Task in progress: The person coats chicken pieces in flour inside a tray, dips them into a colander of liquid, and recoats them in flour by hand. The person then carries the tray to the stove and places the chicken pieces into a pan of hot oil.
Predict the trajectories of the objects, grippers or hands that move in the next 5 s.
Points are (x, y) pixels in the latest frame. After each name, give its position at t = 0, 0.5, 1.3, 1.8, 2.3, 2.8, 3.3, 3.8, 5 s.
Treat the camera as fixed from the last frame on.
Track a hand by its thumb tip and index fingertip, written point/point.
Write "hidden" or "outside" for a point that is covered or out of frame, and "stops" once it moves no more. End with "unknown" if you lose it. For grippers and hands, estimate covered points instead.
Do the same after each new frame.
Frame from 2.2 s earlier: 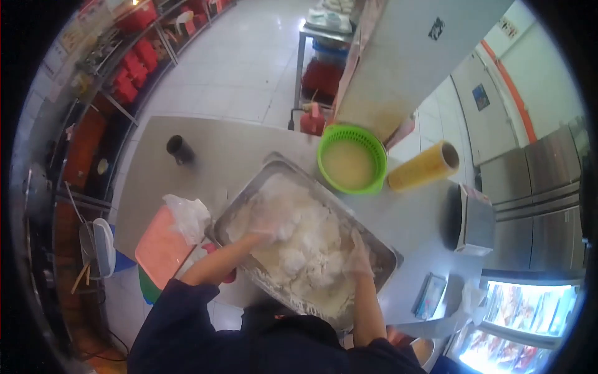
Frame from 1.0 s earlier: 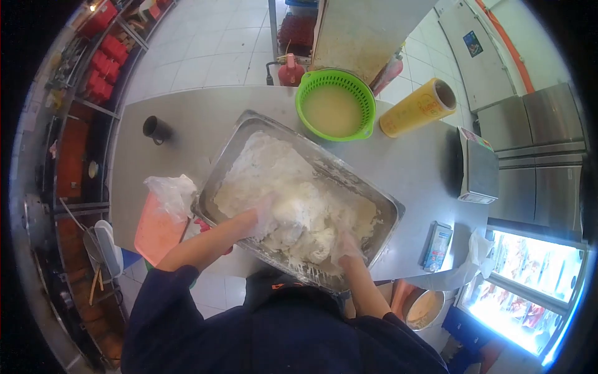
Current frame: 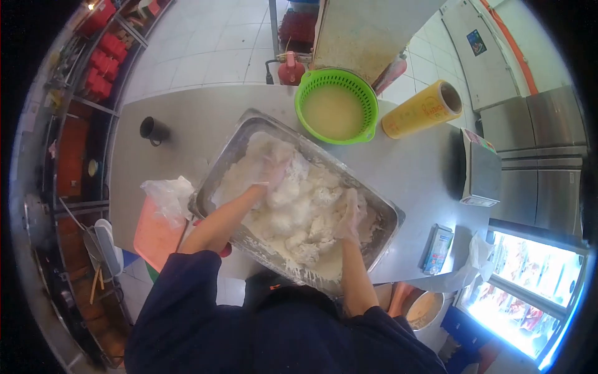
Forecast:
heap of flour-coated chicken pieces: (303, 208) (287, 204) (295, 224) (299, 206) (299, 203) (294, 217) (297, 206) (299, 201) (299, 214)
left hand: (287, 160)/(271, 152) (262, 176)/(274, 181) (291, 212)/(296, 215) (278, 174)/(260, 166) (297, 168)/(298, 171) (259, 198)/(262, 207) (290, 207)/(287, 202) (284, 157)/(283, 158) (286, 206)/(290, 207)
right hand: (352, 191)/(350, 190) (298, 226)/(295, 215) (322, 222)/(315, 216) (350, 212)/(357, 207) (324, 203)/(315, 195) (331, 236)/(345, 228) (324, 216)/(318, 212) (335, 176)/(324, 174) (326, 226)/(319, 221)

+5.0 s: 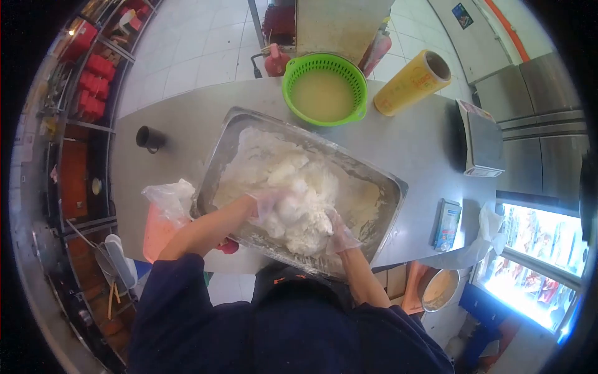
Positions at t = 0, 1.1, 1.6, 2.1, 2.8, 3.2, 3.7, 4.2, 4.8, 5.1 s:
heap of flour-coated chicken pieces: (301, 201) (300, 204) (307, 197) (300, 190) (292, 190) (293, 199) (297, 194) (299, 188) (285, 194) (287, 203)
left hand: (287, 195)/(291, 196) (271, 187)/(258, 177) (295, 202)/(295, 209) (263, 164)/(248, 158) (269, 178)/(278, 181) (260, 190)/(258, 196) (286, 190)/(279, 177) (268, 145)/(265, 150) (260, 179)/(259, 174) (256, 194)/(256, 201)
right hand: (328, 211)/(321, 206) (313, 229)/(329, 200) (332, 211)/(320, 213) (361, 186)/(375, 195) (321, 186)/(309, 183) (336, 200)/(339, 202) (309, 221)/(313, 204) (347, 171)/(360, 173) (301, 218)/(303, 201) (337, 218)/(338, 210)

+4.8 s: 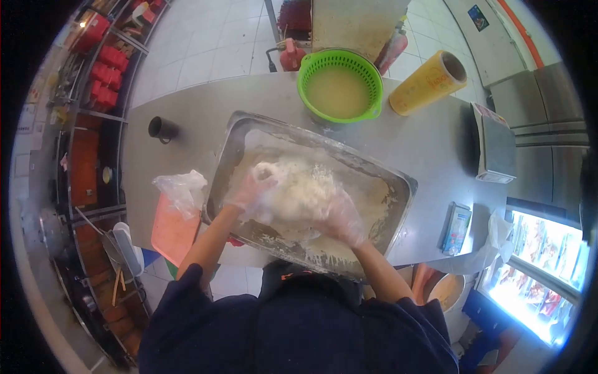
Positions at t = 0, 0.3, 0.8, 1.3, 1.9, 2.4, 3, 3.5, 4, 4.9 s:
heap of flour-coated chicken pieces: (297, 190) (299, 199) (306, 199) (310, 190) (293, 206) (299, 213) (306, 200) (305, 200) (301, 210) (308, 200)
left hand: (272, 174)/(271, 168) (268, 188)/(267, 195) (294, 195)/(301, 187) (289, 154)/(285, 146) (267, 201)/(267, 192) (285, 194)/(293, 203) (282, 167)/(260, 163) (283, 172)/(291, 176) (278, 206)/(274, 205) (279, 158)/(261, 148)
right hand: (311, 215)/(314, 197) (348, 216)/(349, 208) (328, 207)/(325, 206) (349, 172)/(347, 168) (328, 241)/(325, 217) (328, 211)/(326, 211) (354, 188)/(357, 180) (318, 205)/(316, 194) (341, 224)/(349, 218) (359, 195)/(364, 203)

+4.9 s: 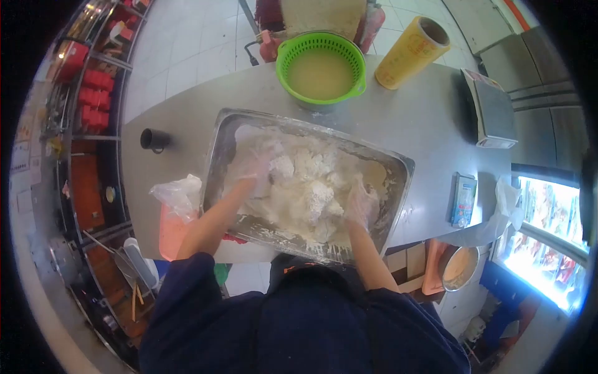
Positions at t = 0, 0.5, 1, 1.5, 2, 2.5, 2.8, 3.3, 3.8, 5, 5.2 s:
rectangular steel tray of flour: (306, 185) (306, 185) (306, 185) (306, 185) (306, 185) (306, 185) (306, 185) (306, 185) (306, 185) (257, 300) (230, 327)
heap of flour-coated chicken pieces: (305, 187) (317, 182) (303, 190) (307, 194) (312, 181) (298, 202) (303, 207) (311, 202) (301, 228) (252, 338) (226, 356)
left hand: (271, 149)/(252, 142) (301, 154)/(310, 158) (280, 181)/(281, 188) (292, 184)/(289, 165) (291, 142)/(281, 144) (277, 197)/(262, 199) (271, 209)/(267, 205) (303, 202)/(309, 196) (269, 208)/(271, 195) (220, 333)/(223, 332) (208, 357)/(211, 356)
right hand: (355, 175)/(363, 183) (342, 166)/(337, 168) (330, 192)/(326, 199) (321, 217)/(317, 205) (333, 145)/(333, 139) (306, 238)/(305, 221) (350, 212)/(356, 202) (320, 203)/(314, 195) (355, 219)/(363, 198) (209, 309)/(215, 305) (186, 335)/(191, 331)

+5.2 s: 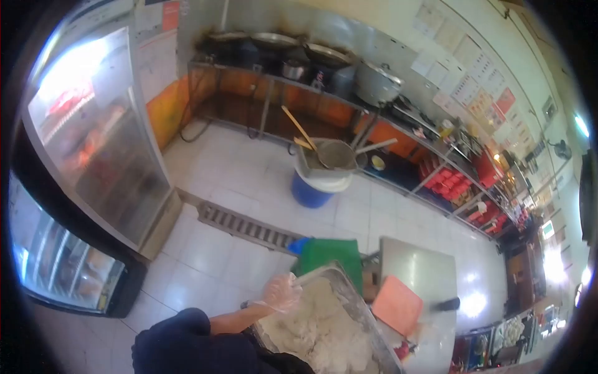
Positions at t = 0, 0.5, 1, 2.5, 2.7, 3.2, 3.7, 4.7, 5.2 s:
rectangular steel tray of flour: (322, 335) (267, 180) (256, 100) (277, 76) (277, 78) (276, 79) (275, 79) (274, 65) (274, 64)
heap of flour-coated chicken pieces: (320, 340) (267, 170) (258, 94) (276, 75) (275, 76) (275, 78) (275, 79) (274, 72) (273, 74)
left hand: (300, 291)/(294, 291) (215, 149)/(213, 153) (216, 90)/(211, 96) (252, 56)/(246, 62) (251, 58)/(245, 64) (250, 59)/(244, 64) (250, 61)/(242, 65) (251, 58)/(249, 61) (250, 58)/(249, 61)
right hand: (392, 325)/(385, 327) (332, 193)/(328, 200) (302, 90)/(301, 98) (317, 82)/(314, 86) (316, 90)/(314, 94) (315, 83)/(316, 87) (319, 93)/(318, 96) (285, 70)/(285, 71) (284, 71)/(287, 73)

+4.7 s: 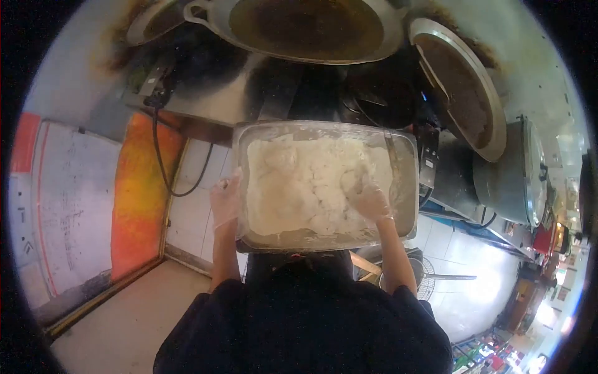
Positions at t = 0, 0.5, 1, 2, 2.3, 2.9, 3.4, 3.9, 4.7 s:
rectangular steel tray of flour: (325, 187) (322, 181) (331, 186) (351, 170) stops
heap of flour-coated chicken pieces: (322, 189) (320, 185) (327, 191) (341, 170) (349, 169) (342, 169) (345, 169) (355, 172) (355, 171)
left hand: (240, 172)/(238, 189) (238, 166)/(238, 184) (239, 169)/(243, 185) (264, 134)/(257, 151) (269, 125)/(257, 138) (292, 131)/(280, 125) (316, 147)/(306, 127) (331, 147)/(336, 148) (321, 159)/(312, 154)
right hand: (357, 190)/(357, 176) (353, 180)/(360, 174) (356, 185)/(365, 177) (420, 216)/(419, 219) (416, 220)/(414, 225) (414, 217)/(416, 218) (359, 207)/(363, 197) (377, 194)/(380, 187) (377, 187)/(377, 175)

